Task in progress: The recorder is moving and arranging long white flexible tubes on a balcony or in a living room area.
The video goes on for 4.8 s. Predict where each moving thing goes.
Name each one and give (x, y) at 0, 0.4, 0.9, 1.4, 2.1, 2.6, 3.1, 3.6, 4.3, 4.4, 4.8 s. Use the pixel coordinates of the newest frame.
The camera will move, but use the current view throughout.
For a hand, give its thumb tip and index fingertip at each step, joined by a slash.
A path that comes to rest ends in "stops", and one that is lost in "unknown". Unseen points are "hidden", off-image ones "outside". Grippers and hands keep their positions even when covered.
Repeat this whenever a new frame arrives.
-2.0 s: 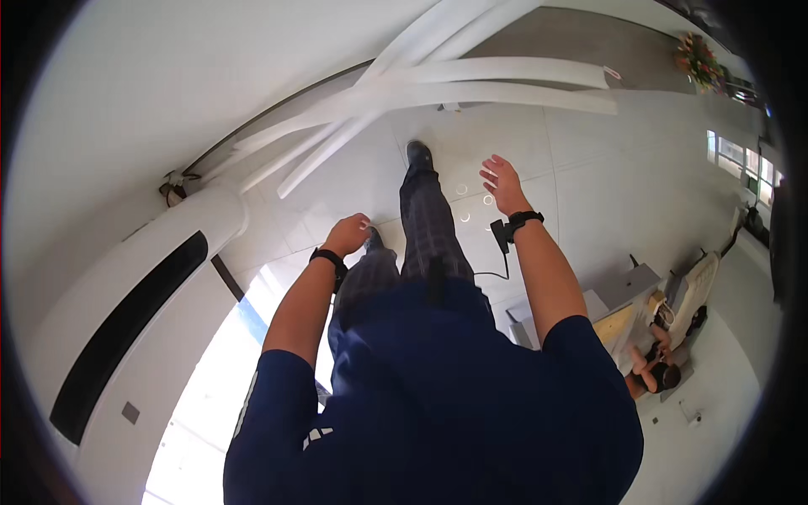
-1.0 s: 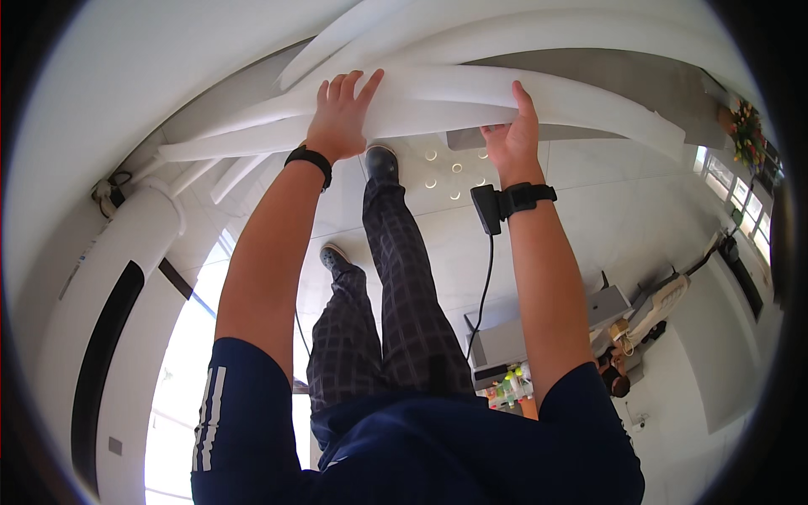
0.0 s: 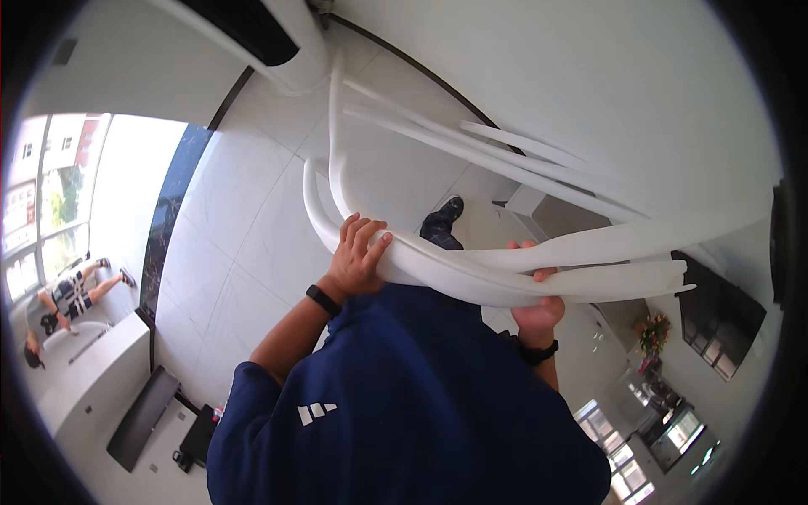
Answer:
bunch of white foam tubes: (410, 261) (204, 340) (99, 268) (68, 258) (37, 240) (32, 262) (38, 295) (43, 319) (59, 330) (60, 331) (67, 338)
left hand: (387, 264)/(394, 233) (263, 309)/(211, 313) (146, 263)/(116, 266) (105, 252)/(84, 262) (43, 238)/(30, 234) (36, 263)/(29, 264) (40, 295)/(32, 300) (46, 320)/(40, 321) (65, 335)/(65, 337) (67, 334)/(67, 337) (81, 336)/(82, 341)
right hand: (546, 300)/(539, 280) (246, 361)/(225, 327) (77, 251)/(78, 227) (49, 249)/(37, 214) (37, 248)/(30, 231) (29, 265)/(26, 252) (35, 295)/(32, 287) (40, 320)/(40, 316) (53, 327)/(49, 323) stops

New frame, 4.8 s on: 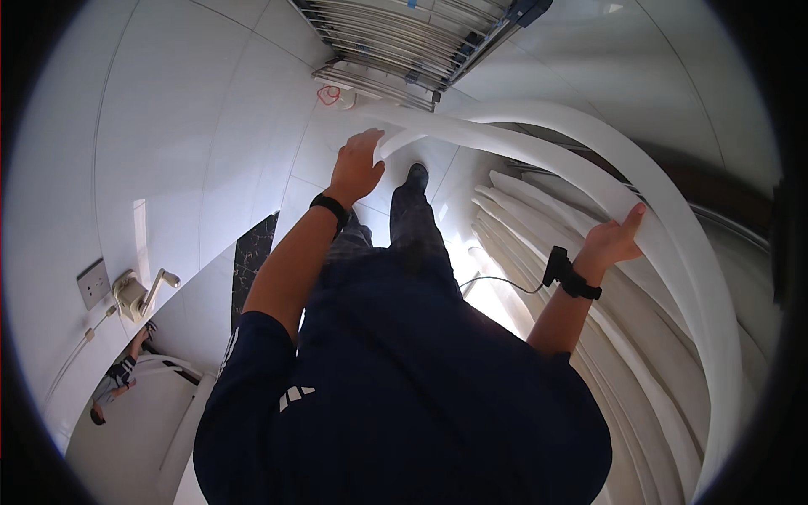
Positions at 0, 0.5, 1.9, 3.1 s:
bunch of white foam tubes: (524, 130) (550, 148) (184, 394) hidden
left hand: (378, 162)/(380, 135) (314, 273)/(312, 265) (324, 371)/(325, 366) (162, 333)/(163, 329)
right hand: (638, 203)/(653, 208) (585, 160)/(605, 160) (182, 397)/(176, 401) (207, 260)/(208, 257)

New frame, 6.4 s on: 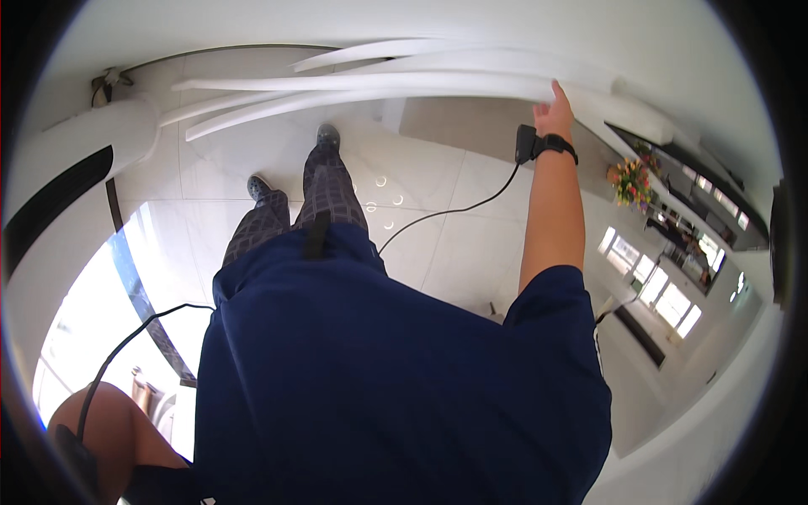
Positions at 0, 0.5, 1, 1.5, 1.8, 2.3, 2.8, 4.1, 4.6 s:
long white foam tube: (423, 81) (376, 83) (183, 156) (173, 356) (145, 415) (129, 453) outside (141, 474) (152, 488)
right hand: (552, 84)/(553, 95) (537, 82)/(543, 91) (332, 140)/(341, 57) unknown

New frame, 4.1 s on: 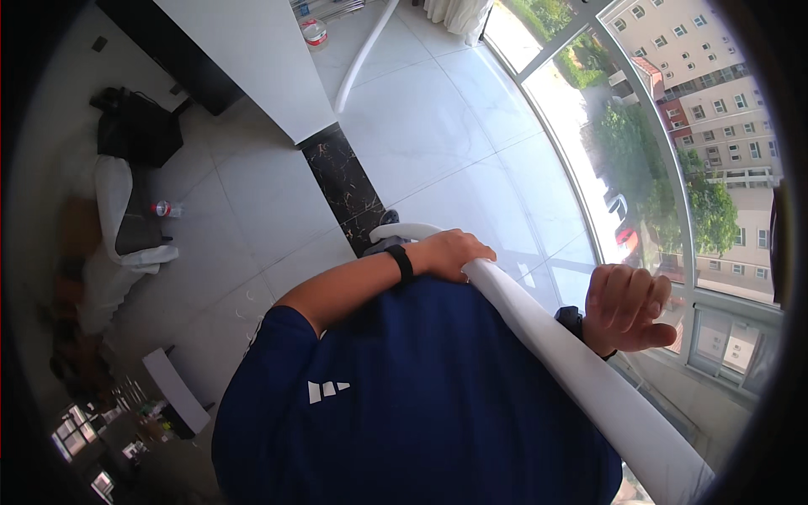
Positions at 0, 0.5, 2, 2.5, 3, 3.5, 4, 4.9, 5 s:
long white foam tube: (499, 288) outside outside outside outside hidden hidden hidden hidden
left hand: (471, 276)/(487, 262) (457, 57)/(463, 44) (406, 59)/(401, 67) (477, 55)/(471, 62) (501, 116)/(496, 124) (461, 170)/(458, 176) (447, 231)/(448, 227) (380, 456)/(381, 451) (388, 451)/(390, 446)
right hand: (674, 349)/(648, 324) (636, 73)/(616, 50) outside outside/(401, 8) (402, 25)/(402, 29) (348, 92)/(350, 93) (265, 251)/(266, 251) (260, 368)/(264, 361) (257, 393)/(260, 388)

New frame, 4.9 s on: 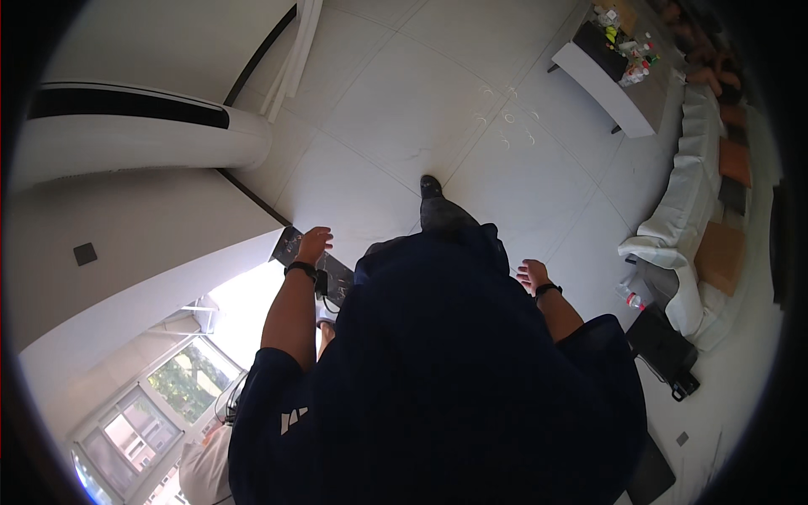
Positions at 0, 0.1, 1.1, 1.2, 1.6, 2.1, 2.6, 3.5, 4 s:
left hand: (330, 232)/(331, 229) (323, 237)/(325, 237) (265, 31)/(267, 33) (272, 28)/(276, 31) (288, 14)/(291, 19) outside outside outside outside
right hand: (523, 260)/(520, 262) (523, 222)/(520, 225) (460, 63)/(460, 66) (452, 56)/(454, 59) outside (411, 23)/(416, 30) outside outside outside

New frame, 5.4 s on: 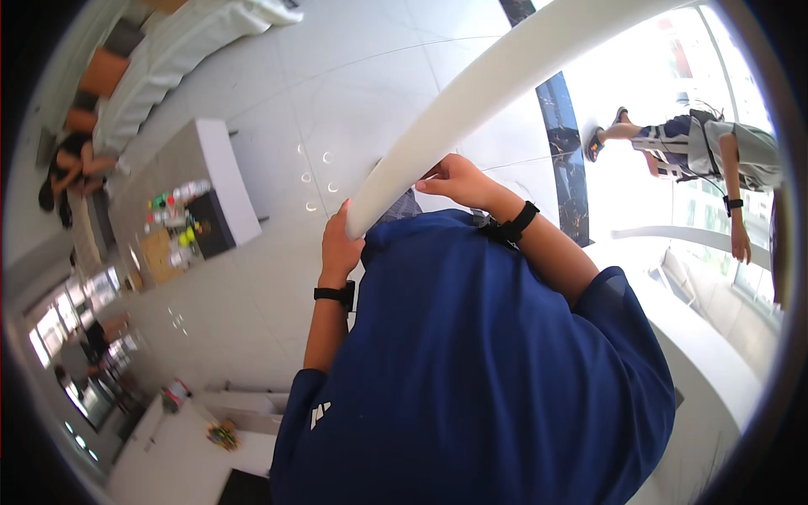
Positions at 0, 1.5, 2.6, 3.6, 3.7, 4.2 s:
long white foam tube: (410, 158) outside hidden outside stops
left hand: (358, 236)/(350, 201) outside unknown
right hand: (420, 186)/(413, 171) outside unknown

